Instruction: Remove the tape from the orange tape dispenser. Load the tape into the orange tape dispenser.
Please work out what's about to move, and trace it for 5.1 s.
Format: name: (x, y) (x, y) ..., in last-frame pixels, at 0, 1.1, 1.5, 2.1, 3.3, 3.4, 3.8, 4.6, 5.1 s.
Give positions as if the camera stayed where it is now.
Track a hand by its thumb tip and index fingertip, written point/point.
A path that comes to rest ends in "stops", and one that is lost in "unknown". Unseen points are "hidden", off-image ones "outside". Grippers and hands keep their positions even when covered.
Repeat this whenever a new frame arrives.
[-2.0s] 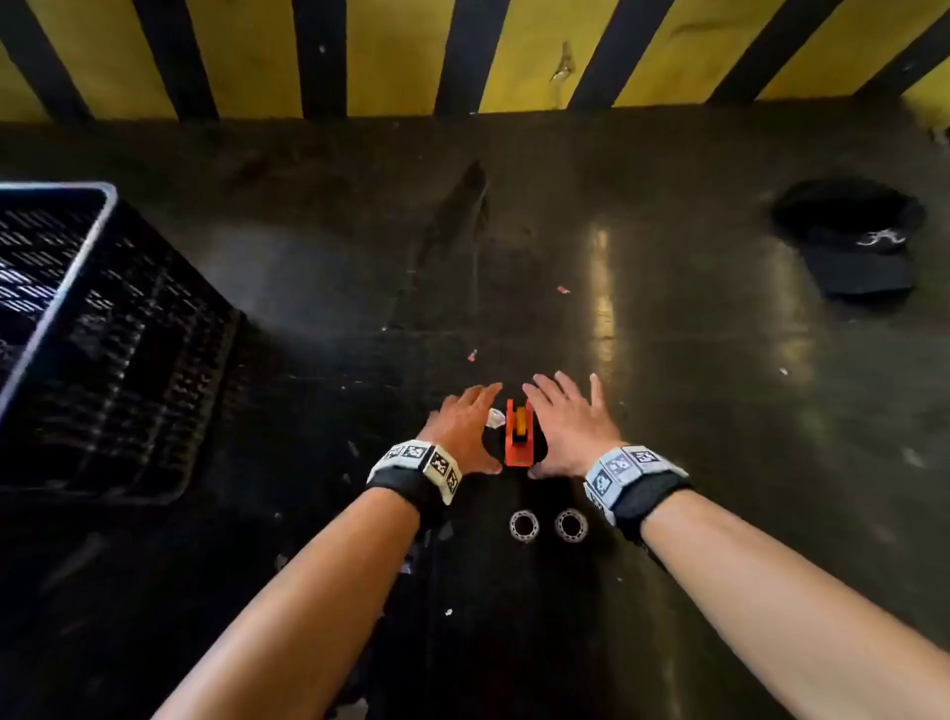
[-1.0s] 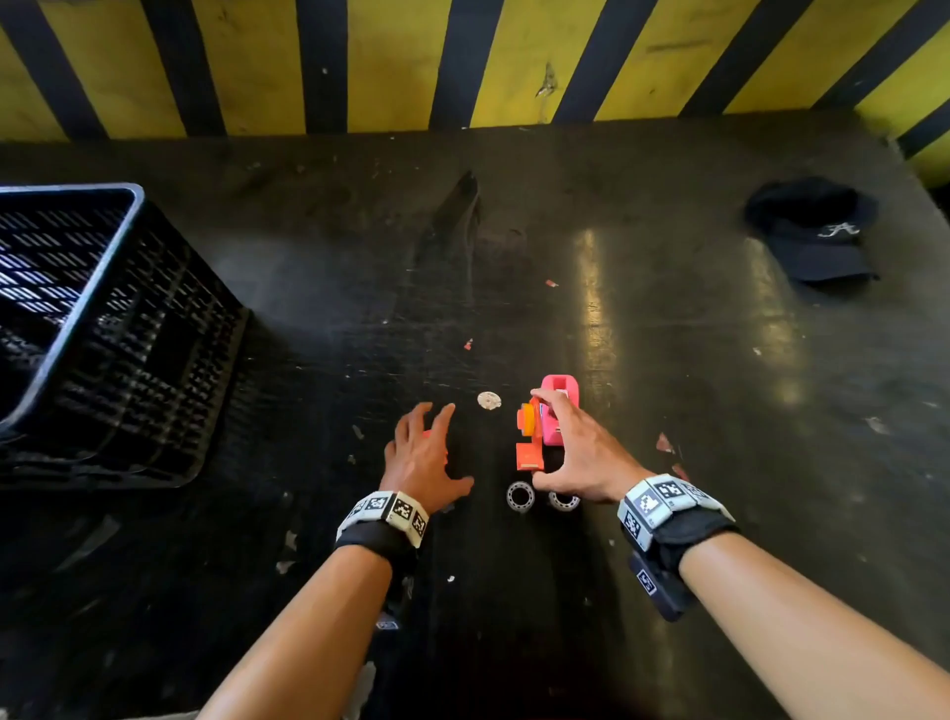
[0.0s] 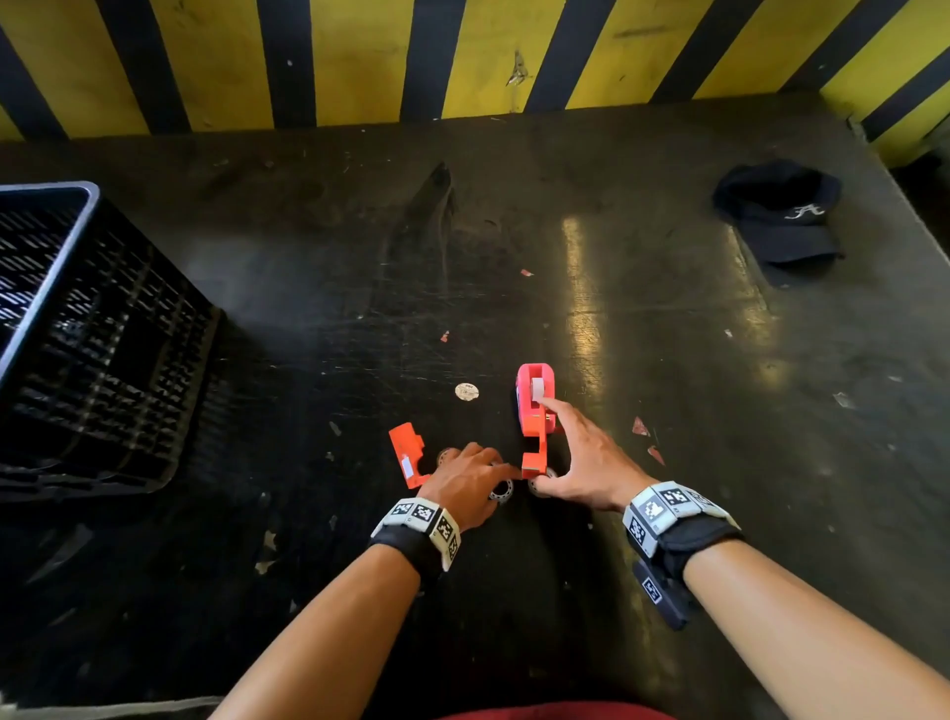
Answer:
orange tape dispenser body: (534, 442) (512, 440) (513, 408) (519, 405) (513, 420) (505, 423) (501, 430) (507, 419) (511, 426)
orange dispenser side cover: (408, 453) (408, 453) (419, 453) (489, 390) (495, 416) (489, 419) (486, 429) (492, 421) (496, 423)
white tape roll: (500, 488) (507, 415) (507, 388) (512, 384) (508, 391) (502, 394) (500, 403) (503, 389) (512, 395)
left hand: (496, 495)/(519, 464) (503, 412)/(503, 401) (435, 489)/(418, 408) (501, 421)/(490, 365) (493, 384)/(494, 359) (494, 385)/(496, 364) (499, 383)/(499, 380) (483, 344)/(494, 339) (503, 385)/(508, 372)
right hand: (533, 481)/(540, 395) (514, 470)/(511, 394) (510, 437)/(508, 380) (511, 433)/(511, 373) (518, 448)/(509, 364) (511, 451)/(509, 364) (508, 458)/(510, 382) (505, 446)/(508, 377) (515, 452)/(516, 380)

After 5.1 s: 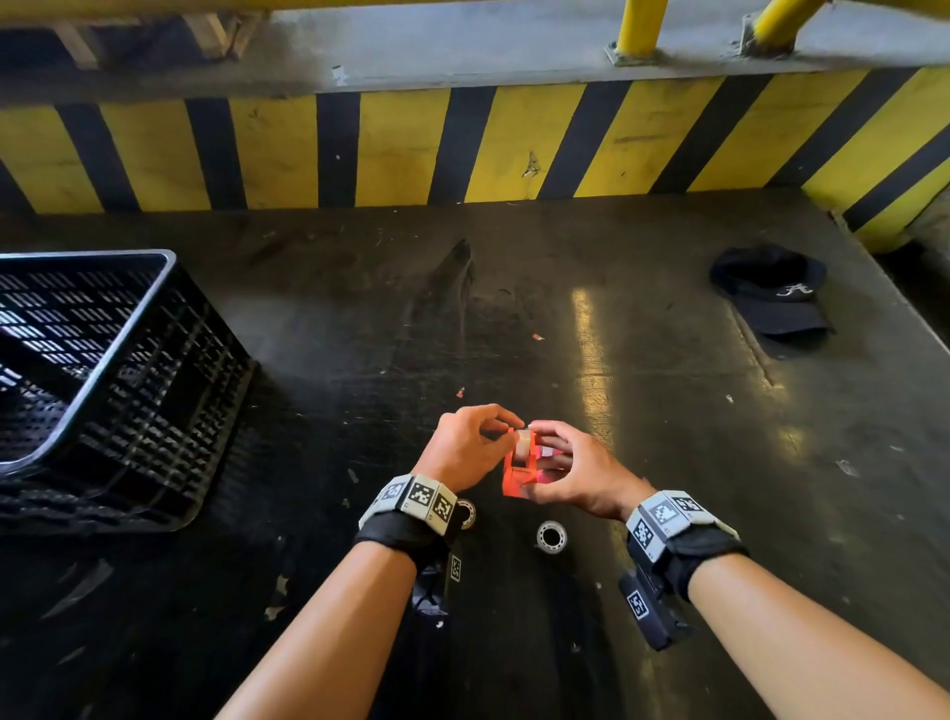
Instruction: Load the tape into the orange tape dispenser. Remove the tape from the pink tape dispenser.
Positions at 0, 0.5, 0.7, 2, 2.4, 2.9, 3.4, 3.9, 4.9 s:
orange tape dispenser body: (521, 466) (524, 480) (525, 478) (524, 490) (516, 466) (504, 433) (511, 438) stops
orange dispenser side cover: (508, 465) (512, 479) (514, 479) (513, 486) (504, 467) (492, 441) hidden hidden hidden
white tape roll: (522, 445) (524, 455) (525, 456) (524, 478) (515, 463) (499, 436) hidden hidden hidden
white tape roll: (547, 439) (547, 439) (547, 439) (547, 439) (547, 440) (546, 441) (544, 435) (541, 422) (525, 438)
left hand: (514, 435)/(519, 424) (518, 436)/(517, 436) (523, 443)/(521, 445) (524, 523)/(531, 453) (517, 513)/(521, 420) (502, 485)/(503, 405) (533, 461)/(527, 409) (541, 439)/(539, 415) (525, 454)/(526, 428)
right hand: (524, 499)/(526, 432) (525, 507)/(531, 436) (525, 503)/(533, 438) (539, 525)/(534, 464) (531, 516)/(524, 442) (551, 496)/(551, 416) (548, 483)/(551, 412) (548, 488)/(554, 416) (530, 445)/(534, 437)

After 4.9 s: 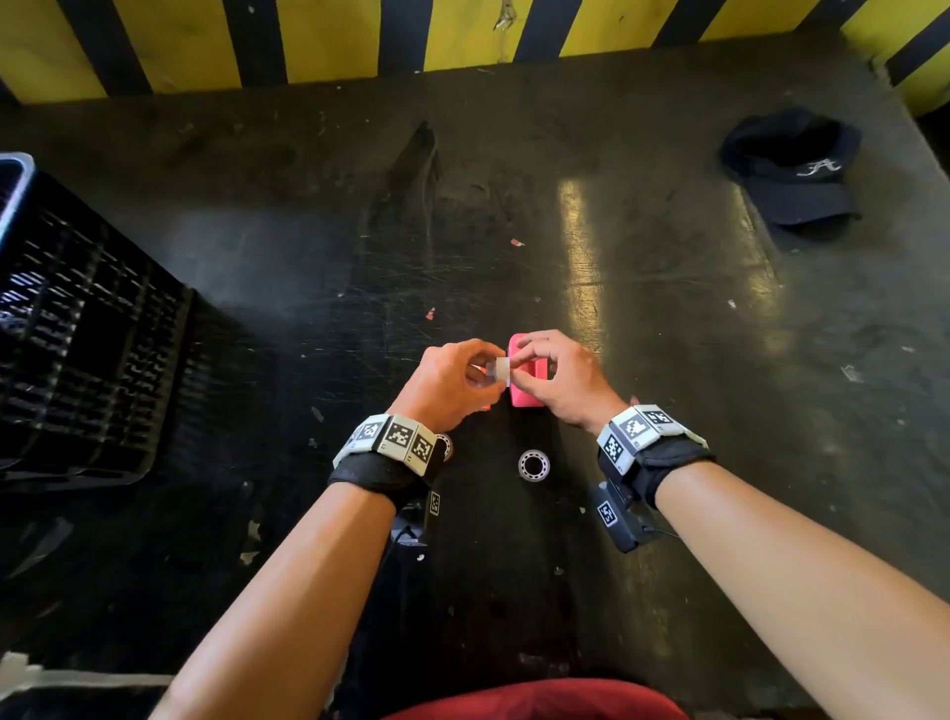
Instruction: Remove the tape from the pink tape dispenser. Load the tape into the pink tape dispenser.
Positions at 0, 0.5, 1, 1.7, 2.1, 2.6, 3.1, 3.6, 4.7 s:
white tape roll: (533, 466) (533, 466) (533, 466) (516, 411) (513, 407) (504, 384) (510, 355) (514, 354) (513, 345)
white tape roll: (500, 370) (488, 412) (488, 439) (489, 472) stops
small clear tape spindle: (511, 370) (526, 387) (547, 420) (530, 406) (524, 406) hidden hidden hidden hidden
left hand: (502, 386)/(502, 356) (493, 427)/(488, 397) (532, 488)/(537, 436) (521, 422)/(518, 402) (514, 419)/(515, 387) (511, 399)/(504, 374) (508, 366)/(506, 340) (512, 365)/(509, 336) (516, 356)/(516, 317)
right hand: (508, 375)/(512, 366) (530, 390)/(537, 390) (552, 423)/(557, 423) (534, 410)/(534, 413) (526, 408)/(529, 414) (532, 405)/(550, 347) (528, 417)/(537, 339) (517, 416)/(528, 328) (514, 412)/(523, 325)

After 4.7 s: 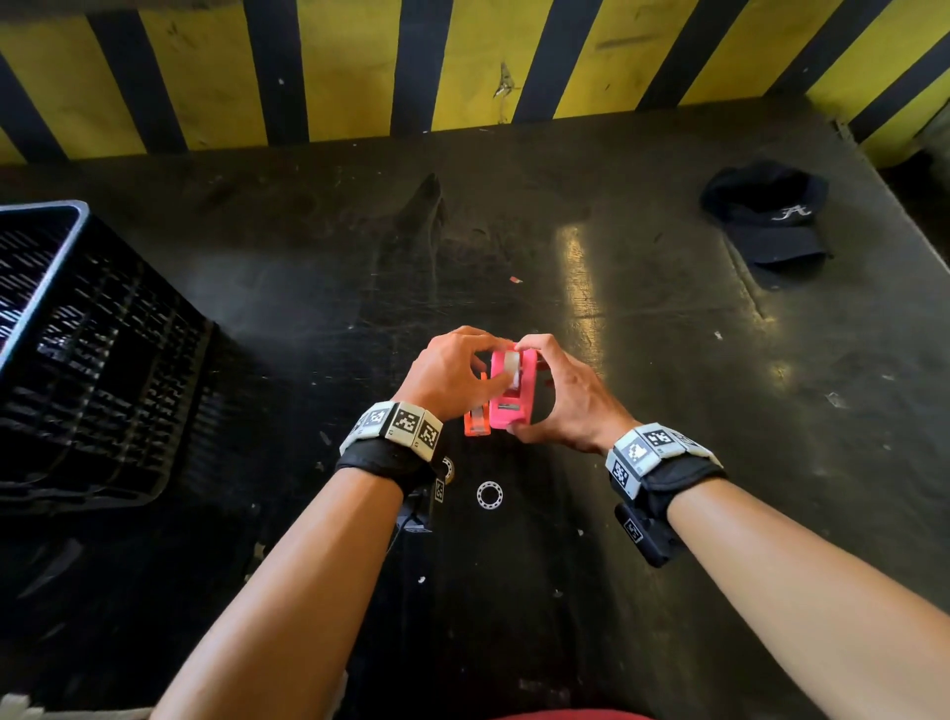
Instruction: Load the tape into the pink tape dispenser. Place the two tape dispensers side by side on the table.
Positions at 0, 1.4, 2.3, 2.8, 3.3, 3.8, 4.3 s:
pink tape dispenser: (512, 387) (509, 379) (518, 386) (529, 399) stops
yellowish tape roll: (445, 471) (445, 471) (445, 471) (445, 471) (440, 466) (404, 430) (394, 402)
white tape roll: (511, 368) (509, 365) (518, 375) (527, 390) stops
white tape roll: (490, 494) (490, 494) (490, 494) (490, 494) (490, 494) (449, 438) (427, 407)
left hand: (513, 379)/(514, 343) (506, 359)/(505, 357) (490, 417)/(518, 415) (442, 472)/(440, 429) (443, 483)/(444, 445) (415, 446)/(412, 415) (404, 404)/(397, 389)
right hand: (512, 431)/(520, 350) (511, 423)/(513, 349) (515, 431)/(521, 345) (530, 439)/(533, 361) (481, 474)/(490, 430) (456, 457)/(446, 431) (423, 413)/(422, 384)

